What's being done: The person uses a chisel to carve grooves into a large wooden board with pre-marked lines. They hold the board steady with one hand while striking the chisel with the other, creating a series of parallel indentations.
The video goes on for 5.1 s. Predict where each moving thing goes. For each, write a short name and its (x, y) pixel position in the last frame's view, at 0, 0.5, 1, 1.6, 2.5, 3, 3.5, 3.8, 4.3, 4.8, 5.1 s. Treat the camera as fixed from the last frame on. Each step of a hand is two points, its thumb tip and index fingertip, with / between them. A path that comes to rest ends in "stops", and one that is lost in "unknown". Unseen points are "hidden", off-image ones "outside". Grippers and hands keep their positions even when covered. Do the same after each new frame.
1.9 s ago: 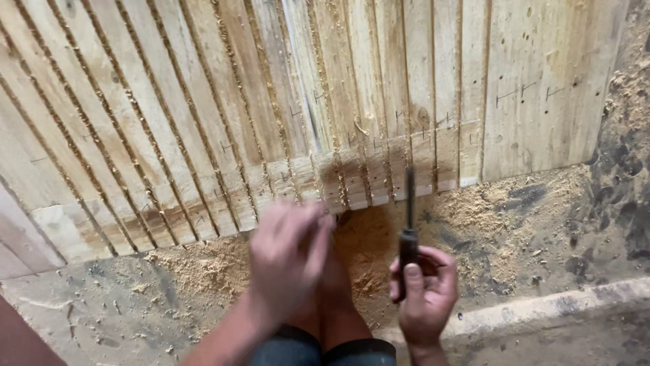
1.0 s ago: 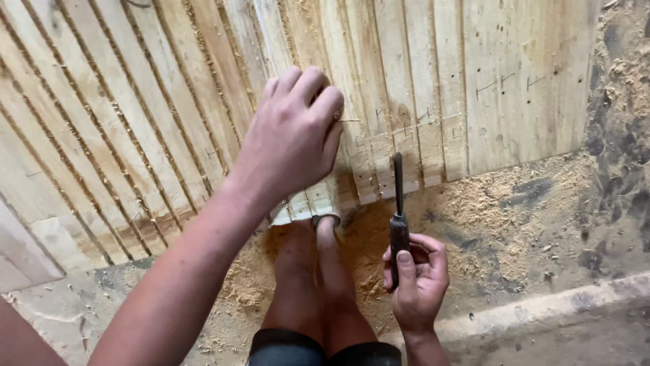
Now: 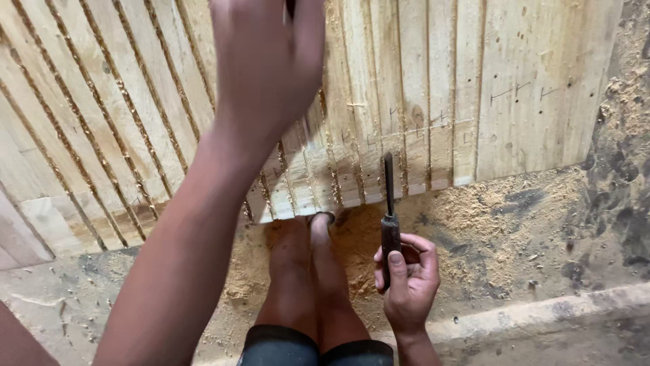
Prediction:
dark-handled chisel: (390, 223) (394, 222) (398, 233) (384, 263) (386, 250) (384, 256) (383, 255) (380, 249) (380, 230) (380, 248) (379, 243)
left hand: (311, 13)/(315, 30) (354, 102)/(354, 103) (314, 38)/(303, 61) (377, 249)/(390, 250) (379, 239)/(395, 250) (378, 239)/(395, 250) (379, 237)/(396, 250) (375, 229)/(392, 240) (373, 220)/(393, 234) (374, 220)/(395, 241) (370, 216)/(395, 239)
right hand: (393, 253)/(398, 240) (397, 251)/(402, 240) (401, 265)/(401, 246) (385, 293)/(399, 265) (385, 285)/(398, 258) (385, 284)/(399, 260) (383, 283)/(397, 258) (381, 276)/(393, 250) (380, 267)/(392, 241) (378, 262)/(392, 238) (378, 261)/(392, 237)

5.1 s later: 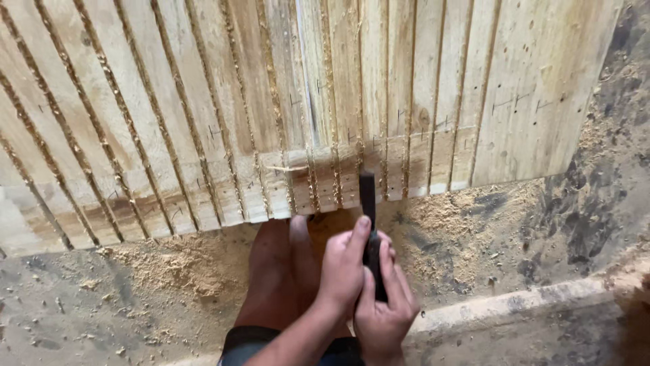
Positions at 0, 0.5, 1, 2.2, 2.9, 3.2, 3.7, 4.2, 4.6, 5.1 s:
dark-handled chisel: (373, 238) (376, 208) (375, 254) (371, 242) (370, 243) (369, 243) (374, 238) (370, 228) (369, 208) (371, 226)
left hand: (365, 210)/(388, 234) (364, 200)/(390, 228) (365, 231)/(388, 258) (360, 225)/(384, 256) (362, 215)/(386, 250) (360, 229)/(389, 255) (365, 229)/(391, 256) (362, 217)/(388, 244) (359, 212)/(391, 242) (359, 220)/(389, 239)
right hand: (371, 256)/(387, 232) (371, 250)/(387, 226) (372, 288)/(386, 260) (367, 277)/(379, 257) (365, 268)/(381, 246) (363, 267)/(379, 245) (363, 265)/(381, 244) (364, 256)/(378, 234) (362, 253)/(378, 230) (365, 248)/(382, 222)

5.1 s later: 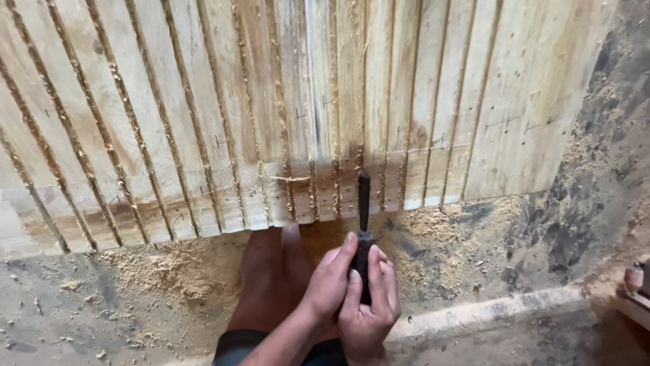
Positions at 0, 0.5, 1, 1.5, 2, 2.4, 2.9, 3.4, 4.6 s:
dark-handled chisel: (364, 239) (363, 213) (331, 61) outside stops
folded maroon sandpaper: hidden outside outside outside (387, 158) (385, 156) (368, 166) (365, 137) (368, 148)
left hand: (352, 231)/(380, 251) (185, 23)/outside outside outside outside outside outside outside outside
right hand: (358, 259)/(375, 235) (363, 248)/(379, 221) (338, 92)/(352, 54) outside (436, 121)/(416, 116) (396, 159)/(401, 144) (379, 153)/(383, 164) (378, 121)/(378, 129) (379, 123)/(375, 131)

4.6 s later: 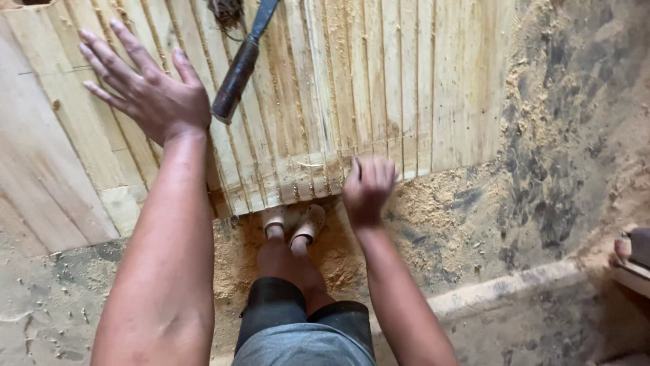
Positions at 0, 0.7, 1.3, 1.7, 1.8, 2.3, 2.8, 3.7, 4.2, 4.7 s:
folded maroon sandpaper: (357, 168) (355, 169) (364, 146) (363, 154) (367, 151) (368, 181) (364, 152) (354, 182) (350, 147) (350, 177)
right hand: (357, 151)/(355, 156) (357, 151)/(356, 158) (360, 145)/(361, 148) (361, 158)/(365, 166) (362, 157)/(366, 164) (362, 157)/(368, 160) (365, 154)/(368, 159) (356, 177)/(360, 166) (351, 163)/(355, 152) (354, 177)/(354, 165)

